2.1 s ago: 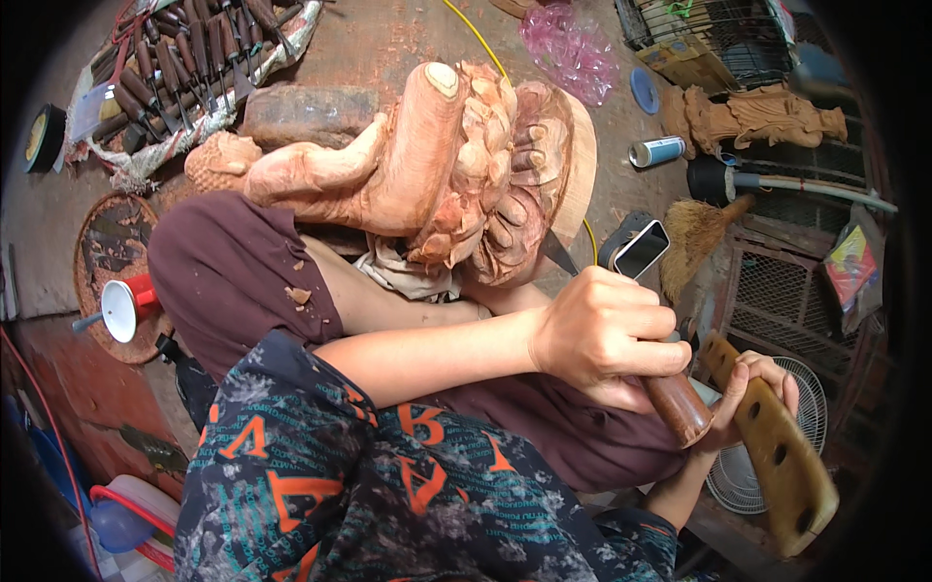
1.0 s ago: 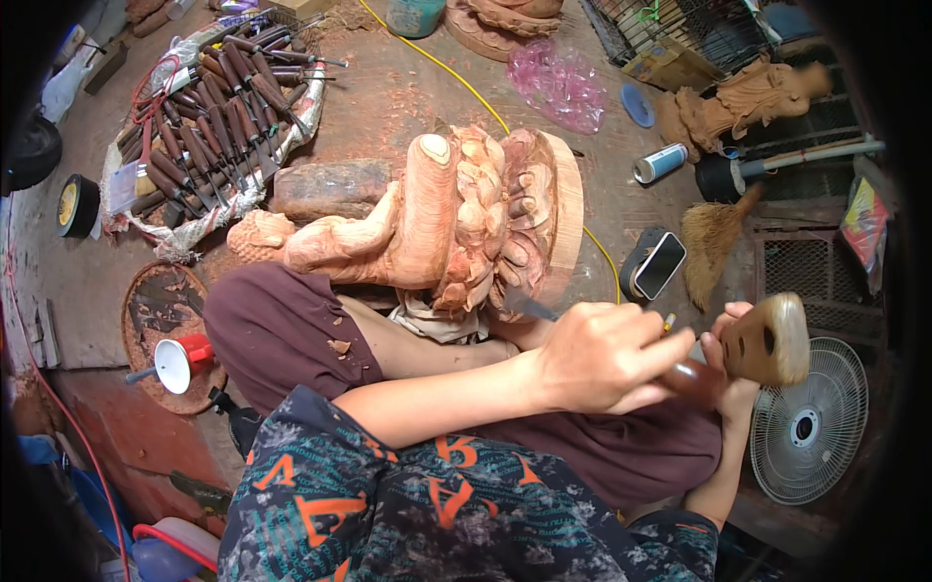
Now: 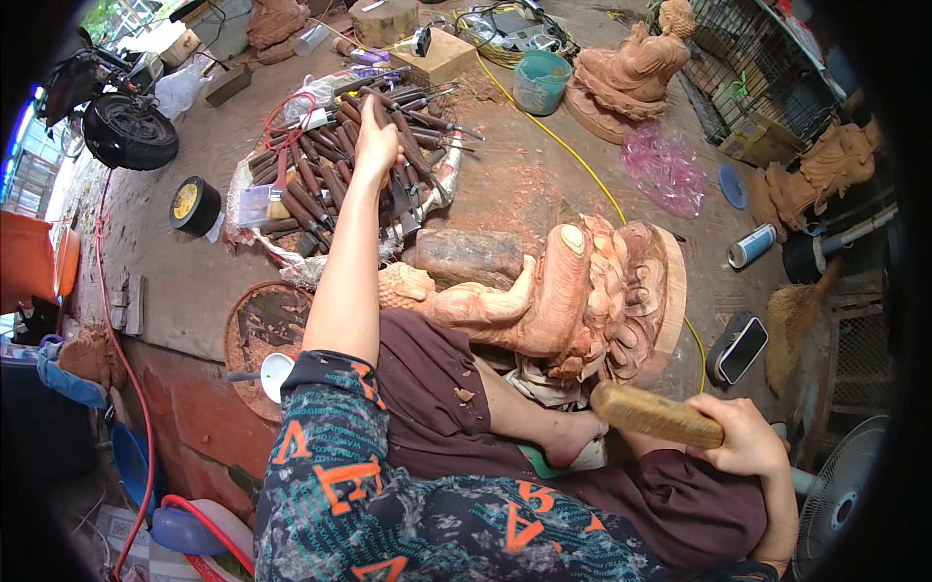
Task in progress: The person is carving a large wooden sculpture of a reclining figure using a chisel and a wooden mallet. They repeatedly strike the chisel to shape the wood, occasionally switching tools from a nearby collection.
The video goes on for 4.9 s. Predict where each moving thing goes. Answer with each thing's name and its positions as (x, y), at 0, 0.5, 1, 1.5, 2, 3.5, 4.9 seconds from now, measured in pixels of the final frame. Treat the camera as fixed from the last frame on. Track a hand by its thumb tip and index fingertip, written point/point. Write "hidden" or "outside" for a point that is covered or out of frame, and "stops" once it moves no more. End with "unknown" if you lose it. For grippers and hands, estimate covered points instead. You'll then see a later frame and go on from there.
flat wooden mallet with holes: (673, 420) (677, 438) (673, 437) (677, 437) (676, 438) (789, 230) (769, 180)
left hand: (401, 130)/(380, 100) (375, 150)/(354, 131) (327, 189)/(332, 186) (323, 201)/(313, 196) (309, 206)/(295, 199) (636, 241)/(627, 200) (648, 262)/(642, 222)
right hand: (694, 453)/(690, 413) (691, 460)/(675, 425) (688, 459)/(671, 425) (691, 461)/(678, 424) (691, 461)/(675, 424) (764, 287)/(778, 222) (808, 246)/(795, 171)

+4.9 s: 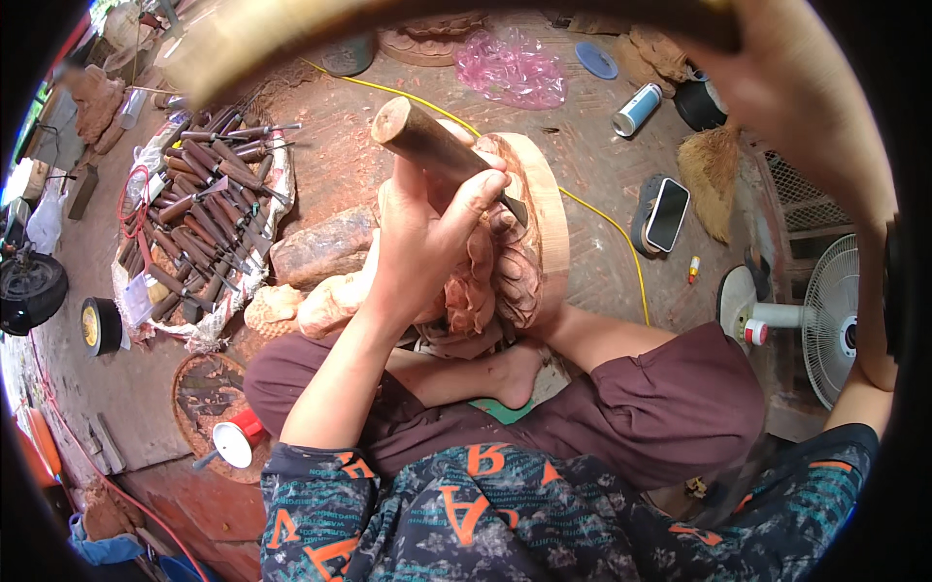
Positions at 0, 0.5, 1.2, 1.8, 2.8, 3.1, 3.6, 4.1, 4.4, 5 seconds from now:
flat wooden mallet with holes: (582, 12) (643, 112) (662, 62) (617, 30) (564, 173) (531, 163) (673, 238) (623, 181) (566, 211) (557, 210)
flared gouge with brown wooden handle: (451, 157) (507, 170) (447, 200) (466, 196) (442, 236) (450, 245) (457, 229) (463, 213) (227, 171) (250, 181)
left hand: (485, 181)/(461, 138) (537, 198)/(516, 156) (494, 223)/(464, 177) (505, 213)/(486, 177) (490, 252)/(470, 220) (493, 255)/(475, 230) (486, 248)/(485, 214) (501, 239)/(477, 213) (238, 145)/(222, 148) (411, 413)/(413, 381)
right hand: (687, 79)/outside (747, 110)/(698, 35) (732, 147)/(689, 47) (728, 119)/(663, 11) (691, 202)/(622, 102) (676, 193)/(596, 85) (701, 201)/(648, 128) (642, 249)/(627, 191) (586, 287)/(573, 240) (578, 289)/(567, 236)

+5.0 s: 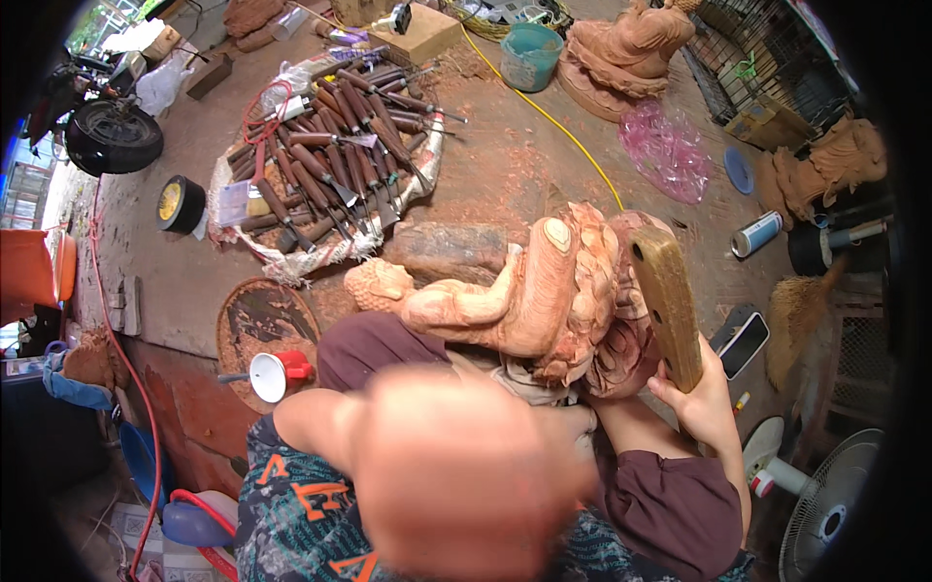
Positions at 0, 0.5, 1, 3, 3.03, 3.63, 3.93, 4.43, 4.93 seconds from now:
flat wooden mallet with holes: (670, 313) (663, 316) (674, 320) (774, 291) (773, 291) (772, 291) (783, 283) (802, 184) (805, 198)
narrow chisel with dark wooden handle: hidden hidden hidden (603, 265) (608, 267) (601, 243) (622, 231) (621, 246) (625, 236)
left hand: (523, 457)/(537, 432) (592, 486)/(611, 473) (337, 181)/(337, 178) (628, 275)/(613, 241) (627, 279)/(616, 245) (628, 260)/(612, 226) (650, 259)/(644, 226) stops
right hand: (655, 389)/(667, 339) (644, 390)/(654, 344) (650, 389)/(660, 342) (727, 345)/(749, 309) (726, 346)/(748, 310) (725, 350)/(749, 299) (746, 334)/(767, 286) (805, 269)/(818, 206) (811, 274)/(817, 211)

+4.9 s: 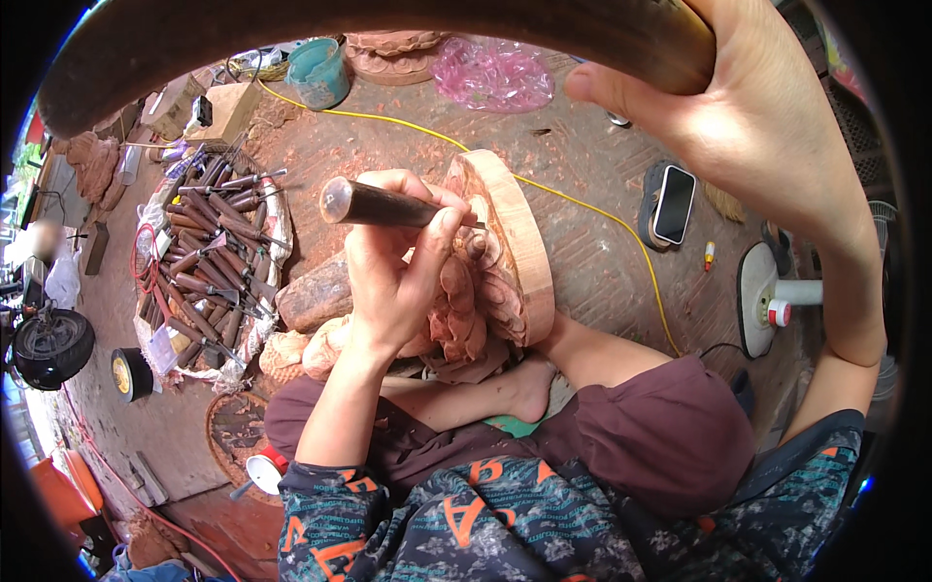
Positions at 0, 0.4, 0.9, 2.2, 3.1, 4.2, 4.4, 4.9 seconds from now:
flat wooden mallet with holes: (553, 22) (551, 28) (528, 47) (619, 45) (691, 19) (540, 252) (549, 232) (565, 195)
narrow chisel with dark wooden handle: (402, 210) (402, 199) (407, 190) (358, 221) (407, 177) (189, 291) hidden hidden
left hand: (447, 214)/(417, 192) (457, 206)/(428, 185) (456, 196)/(438, 181) (411, 220)/(384, 200) (456, 190)/(430, 164) (205, 283)/(174, 280) (210, 292)/(191, 284) (251, 214)/(235, 216)
right hand: (633, 100)/(581, 23) (642, 91)/(584, 24) (641, 77)/(570, 18) (674, 70)/(589, 19) (701, 75)/(616, 5) (566, 318)/(542, 263) (570, 315)/(549, 258) (565, 285)/(560, 220)

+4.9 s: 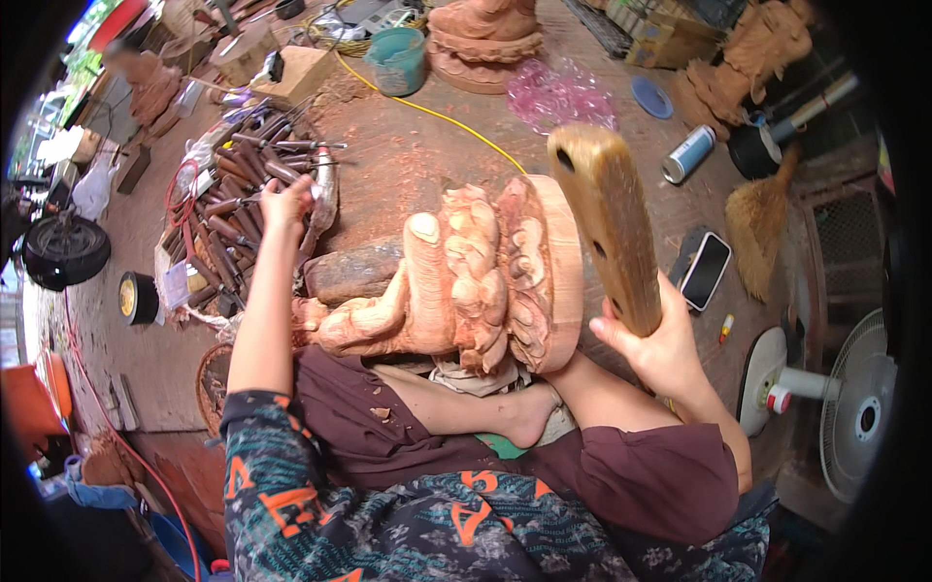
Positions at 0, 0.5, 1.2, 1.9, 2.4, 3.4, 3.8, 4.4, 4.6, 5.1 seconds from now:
flat wooden mallet with holes: (617, 240) (680, 184) (654, 176) (583, 180) (643, 216) (640, 144) (621, 91) (608, 117) (608, 113) (729, 125)
flared gouge with brown wooden handle: (288, 176) (454, 213) (475, 263) (465, 264) (459, 265) (489, 202) (484, 191) (458, 198) (462, 202) (495, 205)
left hand: (305, 175)/(288, 173) (468, 220)/(436, 171) (501, 264)/(469, 231) (496, 239)/(498, 204) (521, 252)/(521, 216) (506, 206)/(504, 183) (519, 203)/(500, 165) (484, 203)/(460, 166) (497, 210)/(470, 171) (529, 221)/(505, 181)
right hand: (596, 324)/(607, 262) (637, 275)/(652, 199) (628, 256)/(643, 178) (714, 195)/(638, 119) (705, 190)/(619, 103) (722, 161)/(641, 68) (729, 172)/(655, 82) (746, 182)/(680, 92) (753, 178)/(687, 84) (766, 174)/(699, 76)

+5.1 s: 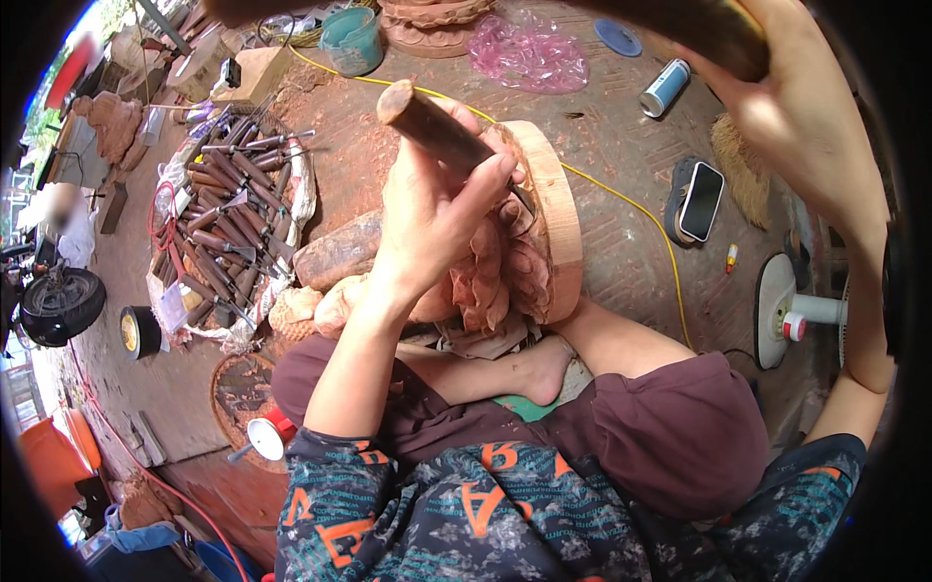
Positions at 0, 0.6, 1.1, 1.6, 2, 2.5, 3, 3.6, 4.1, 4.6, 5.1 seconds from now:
flat wooden mallet with holes: (684, 22) (625, 96) (654, 294) (641, 458) (645, 416) (632, 248) (696, 357) (664, 323) (534, 357) (424, 182) (433, 232)
flared gouge with brown wooden handle: (459, 148) (455, 161) (462, 374) (488, 367) (456, 326) (452, 300) hidden hidden hidden (461, 276) (442, 274)
left hand: (498, 161)/(466, 126) (505, 178)/(468, 143) (517, 347)/(472, 349) (532, 355)/(489, 356) (489, 319)/(448, 305) (488, 293)/(448, 275) (491, 282)/(478, 254) (508, 300)/(497, 270) (475, 298)/(459, 272) (498, 273)/(487, 249) (489, 270)/(468, 246)
right hand: (736, 69)/outside (742, 137)/(666, 33) (717, 328)/(713, 269) (678, 430)/(662, 409) (683, 389)/(675, 360) (681, 329)/(702, 222) (640, 333)/(579, 307) (724, 296)/(691, 248) (638, 331)/(548, 281) (682, 244)/(540, 171) (658, 252)/(518, 156)

